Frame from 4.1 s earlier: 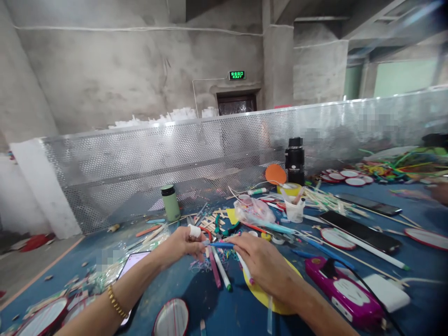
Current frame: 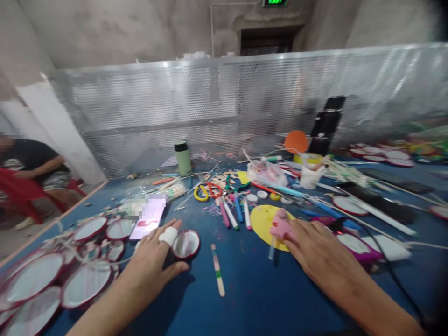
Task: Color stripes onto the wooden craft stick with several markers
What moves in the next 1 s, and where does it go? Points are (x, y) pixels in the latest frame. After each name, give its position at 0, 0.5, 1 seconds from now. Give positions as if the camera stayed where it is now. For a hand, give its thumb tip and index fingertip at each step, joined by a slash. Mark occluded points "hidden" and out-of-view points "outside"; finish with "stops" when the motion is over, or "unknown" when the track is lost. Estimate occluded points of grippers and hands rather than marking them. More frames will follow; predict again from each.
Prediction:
left hand: (180, 259)/(180, 225) (209, 306)/(212, 292) (179, 261)/(179, 263)

